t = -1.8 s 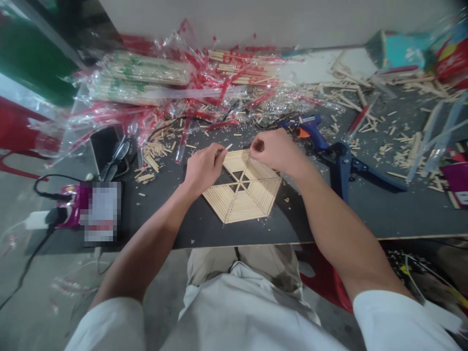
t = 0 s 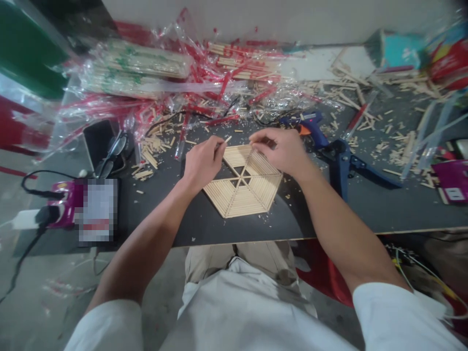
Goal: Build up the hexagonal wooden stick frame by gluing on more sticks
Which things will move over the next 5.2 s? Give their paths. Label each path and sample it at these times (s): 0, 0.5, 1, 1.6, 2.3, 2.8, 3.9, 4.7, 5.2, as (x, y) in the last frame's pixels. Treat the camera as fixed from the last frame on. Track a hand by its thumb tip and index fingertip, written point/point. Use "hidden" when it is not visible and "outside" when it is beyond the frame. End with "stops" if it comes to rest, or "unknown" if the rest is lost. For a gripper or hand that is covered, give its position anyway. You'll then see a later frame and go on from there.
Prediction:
short wooden stick: (226, 140) (227, 141) (227, 140) (222, 134) (231, 147) (235, 148) (237, 164) (238, 164) (246, 163)
left hand: (222, 146)/(223, 148) (223, 147)/(223, 148) (223, 146)/(223, 147) (216, 141)/(219, 139) (228, 150)/(230, 148) (230, 153)/(232, 150) (230, 169)/(231, 166) (228, 162)/(229, 163) (243, 165)/(236, 171)
right hand: (255, 146)/(249, 143) (251, 148)/(243, 142) (247, 148)/(239, 146) (275, 129)/(265, 129) (263, 133)/(257, 137) (262, 138)/(252, 141) (247, 168)/(254, 172) (246, 168)/(256, 170) (242, 169)/(251, 168)

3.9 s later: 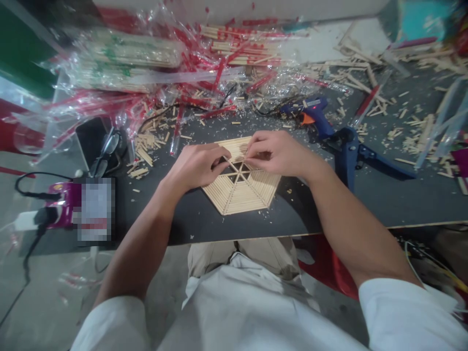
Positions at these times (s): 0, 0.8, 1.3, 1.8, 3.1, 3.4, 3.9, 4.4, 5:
left hand: (226, 164)/(228, 160) (224, 157)/(226, 157) (239, 160)/(234, 166) (233, 156)/(230, 158) (233, 157)/(232, 160) stops

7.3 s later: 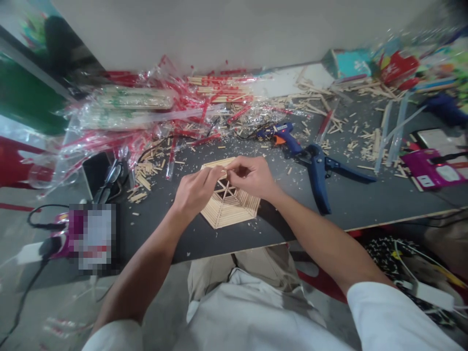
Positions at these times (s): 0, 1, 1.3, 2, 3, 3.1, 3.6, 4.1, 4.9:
dark blue cutting pliers: (322, 167) (322, 167) (322, 167) (322, 167) (322, 167) (322, 167) (322, 167) (328, 173) (255, 191)
right hand: (228, 175)/(225, 176) (229, 177)/(228, 177) (229, 177)/(228, 177) (228, 177)/(227, 177) (229, 176)/(228, 177) (229, 177)/(228, 177) (296, 175)/(307, 156) (323, 182)/(340, 170) (255, 194)/(251, 198)

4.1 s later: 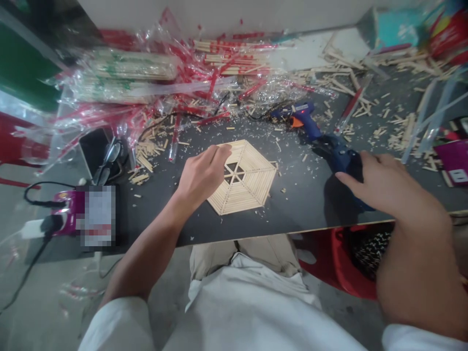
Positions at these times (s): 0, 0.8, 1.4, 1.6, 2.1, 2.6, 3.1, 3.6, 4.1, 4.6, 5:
short wooden stick: (230, 147) (237, 157) (240, 159) (241, 160) (242, 161) (242, 161) (241, 159) (240, 159) (230, 156) (232, 159) (232, 162)
dark blue cutting pliers: (347, 162) (265, 172) (259, 171) (259, 173) (260, 177) (260, 179) (258, 177) (258, 179) (308, 165) (341, 162) (333, 160)
left hand: (225, 153)/(229, 151) (232, 162)/(233, 163) (233, 165)/(237, 169) (238, 164)/(239, 166) (237, 166)/(240, 167) (234, 166)/(240, 165) (231, 165)/(240, 166) (230, 164)/(238, 165) (227, 159)/(231, 160) (229, 162)/(231, 163) (230, 162)/(230, 163)
right hand: (339, 171)/(360, 158) (268, 180)/(261, 184) (263, 185)/(258, 194) (259, 189)/(253, 183) (256, 195)/(252, 182) (256, 192)/(256, 189) (253, 188)/(266, 203) (258, 187)/(264, 199) (301, 178)/(307, 192) (327, 172)/(350, 159) (302, 162)/(305, 148)

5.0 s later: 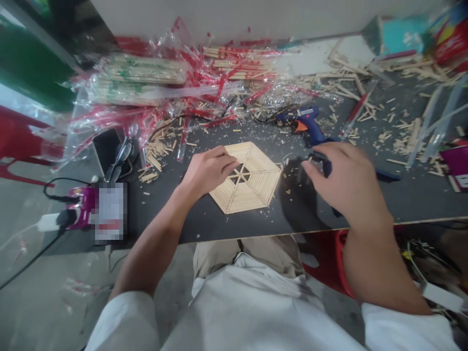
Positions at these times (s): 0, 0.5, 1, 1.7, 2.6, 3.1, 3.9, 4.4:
right hand: (307, 165)/(310, 151) (242, 159)/(237, 166) (241, 166)/(238, 168) (243, 168)/(237, 168) (244, 161)/(241, 161) stops

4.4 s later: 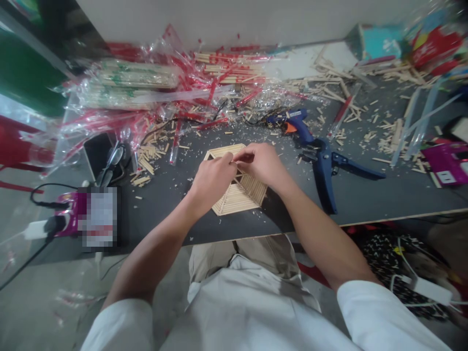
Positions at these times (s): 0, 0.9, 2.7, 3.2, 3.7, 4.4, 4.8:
short wooden stick: (234, 162) hidden hidden (194, 150) (198, 154) stops
blue hot glue gun: (295, 120) (296, 119) (349, 100) (296, 120) (256, 136) (255, 138) (267, 131)
right hand: (238, 166)/(231, 165) (287, 131)/(300, 113) (396, 80)/(344, 100) unknown

